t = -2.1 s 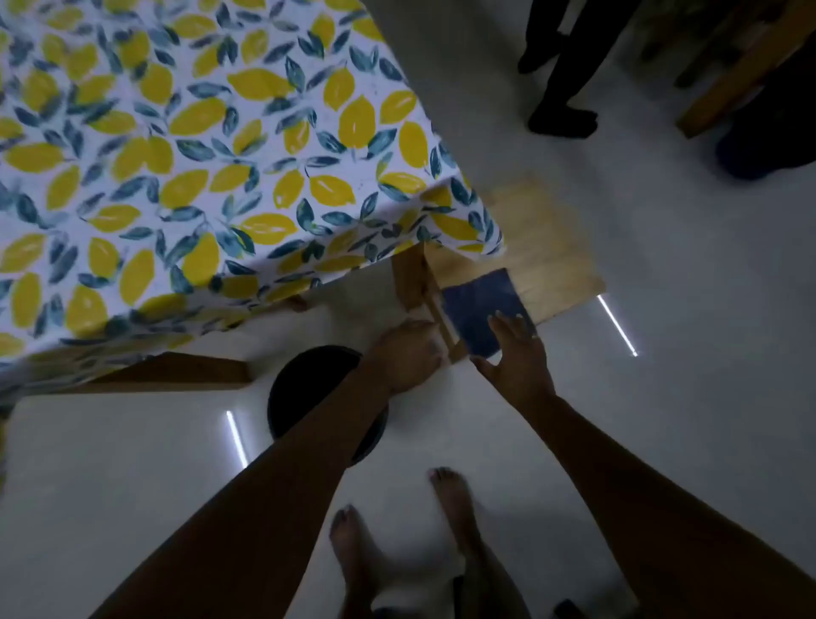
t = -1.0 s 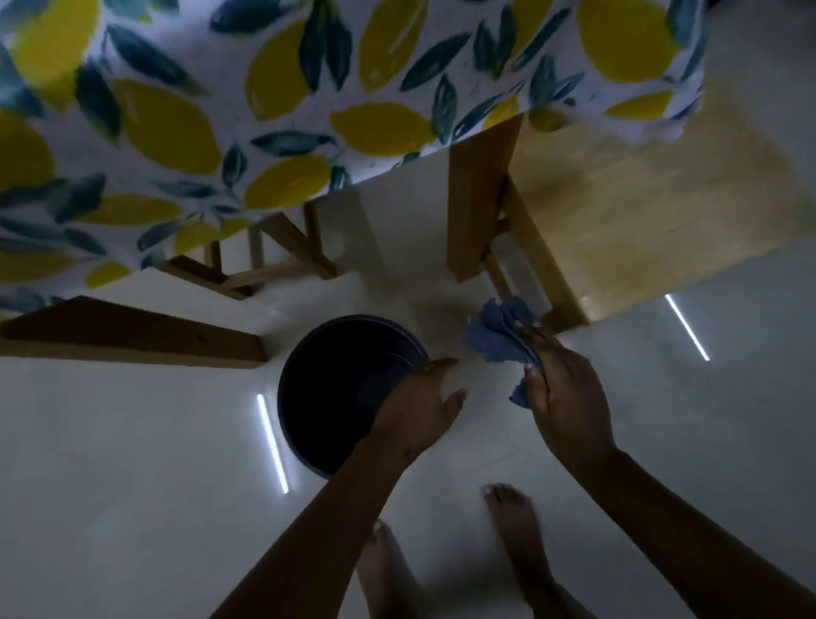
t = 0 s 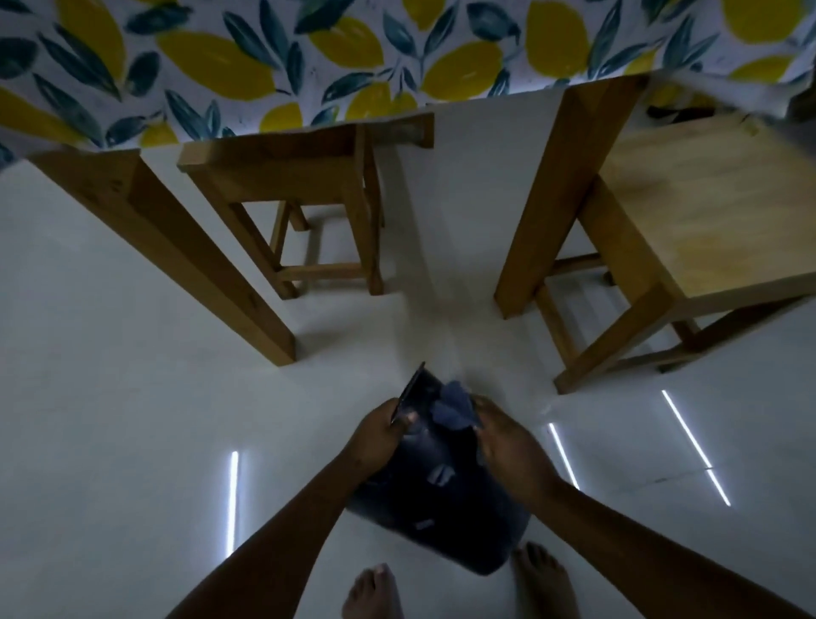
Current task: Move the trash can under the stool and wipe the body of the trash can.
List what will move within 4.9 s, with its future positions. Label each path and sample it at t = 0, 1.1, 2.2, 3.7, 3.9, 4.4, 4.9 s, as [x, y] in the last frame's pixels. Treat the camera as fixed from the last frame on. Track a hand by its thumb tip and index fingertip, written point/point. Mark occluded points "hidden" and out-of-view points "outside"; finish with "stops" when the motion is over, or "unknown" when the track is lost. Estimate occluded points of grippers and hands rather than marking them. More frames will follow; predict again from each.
blue cloth: [456, 408] [463, 443] [479, 435] [482, 428] [474, 437] [476, 420] [469, 410]
black plastic trash can: [436, 479] [446, 464] [454, 454] [446, 446] [450, 448] [456, 433] [455, 431]
left hand: [412, 412]/[414, 413] [419, 396]/[421, 409] [442, 368]/[432, 383] [435, 380]/[429, 385] [445, 373]/[434, 380] [434, 369]/[432, 381] [435, 363]/[433, 377]
right hand: [477, 430]/[466, 403] [455, 451]/[447, 420] [458, 452]/[457, 415] [482, 416]/[482, 386] [456, 459]/[453, 421] [465, 424]/[460, 392] [468, 411]/[467, 379]

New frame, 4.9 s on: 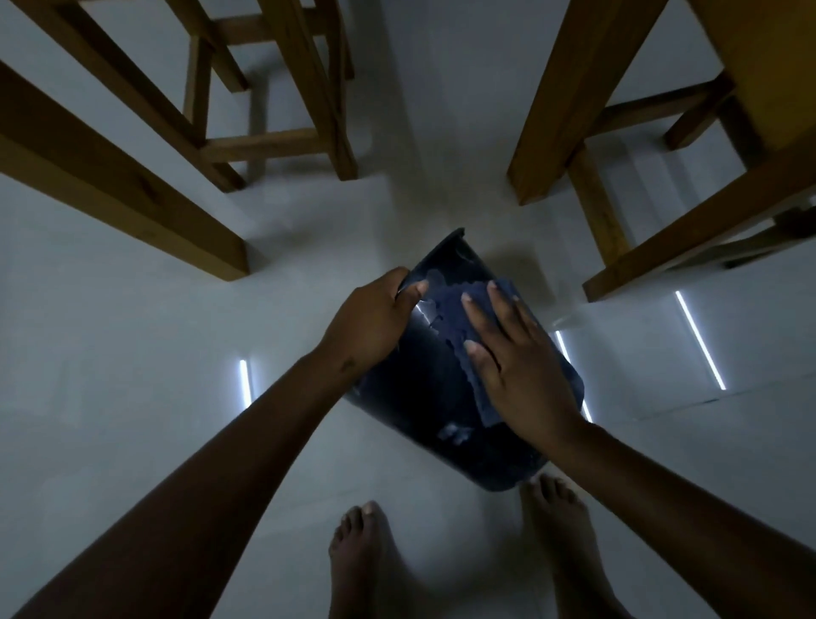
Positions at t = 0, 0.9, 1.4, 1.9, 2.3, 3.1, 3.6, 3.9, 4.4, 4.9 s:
blue cloth: [474, 338] [491, 354] [496, 377] [490, 392] [485, 356] [479, 339] [469, 341] [472, 367] [459, 362] [479, 351]
left hand: [422, 272]/[420, 293] [402, 281]/[397, 310] [404, 273]/[401, 299] [401, 274]/[397, 299] [393, 293]/[388, 318] [414, 278]/[407, 312] [410, 276]/[403, 304] [409, 279]/[401, 309] [404, 281]/[402, 301] [406, 272]/[399, 295]
right hand: [473, 340]/[471, 293] [489, 340]/[491, 297] [474, 393]/[472, 344] [457, 435]/[443, 390] [476, 353]/[474, 308] [468, 352]/[460, 305] [457, 346]/[454, 299] [428, 425]/[409, 369] [440, 405]/[426, 352] [459, 361]/[454, 313]

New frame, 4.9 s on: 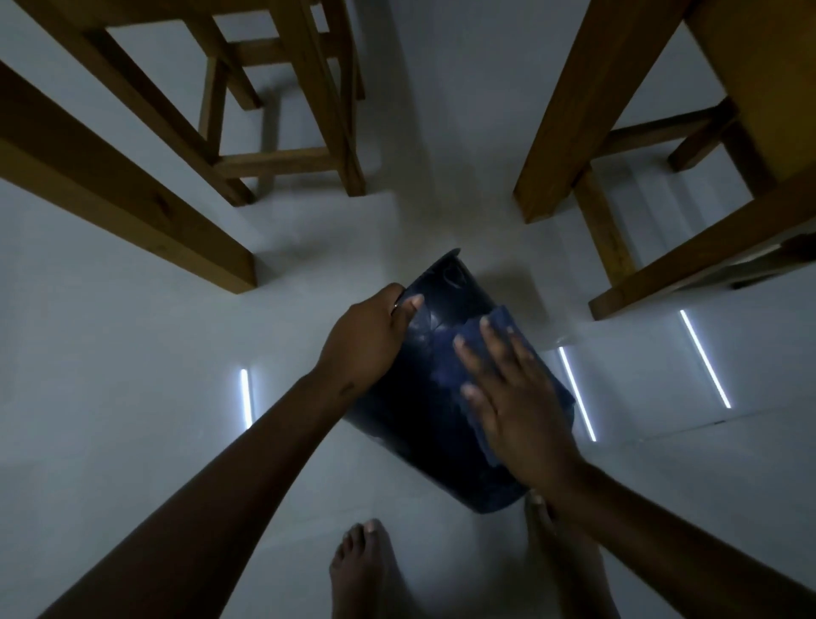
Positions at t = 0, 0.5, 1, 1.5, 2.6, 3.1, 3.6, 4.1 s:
blue cloth: [487, 370] [482, 348] [487, 351] [505, 350] [477, 374] [497, 370] [460, 373] [467, 355]
black plastic trash can: [453, 389] [447, 382] [450, 376] [457, 374] [433, 407] stops
left hand: [416, 291]/[407, 313] [405, 307]/[415, 307] [417, 285]/[415, 301] [408, 311]/[405, 324] [414, 313]/[421, 317] [421, 304]/[413, 331] [414, 308]/[407, 338] [407, 308]/[404, 333]
right hand: [467, 380]/[462, 332] [471, 349]/[463, 301] [477, 348]/[471, 303] [492, 341]/[492, 301] [472, 357]/[470, 314] [494, 342]/[495, 304] [448, 393]/[474, 323] [471, 394]/[457, 350]

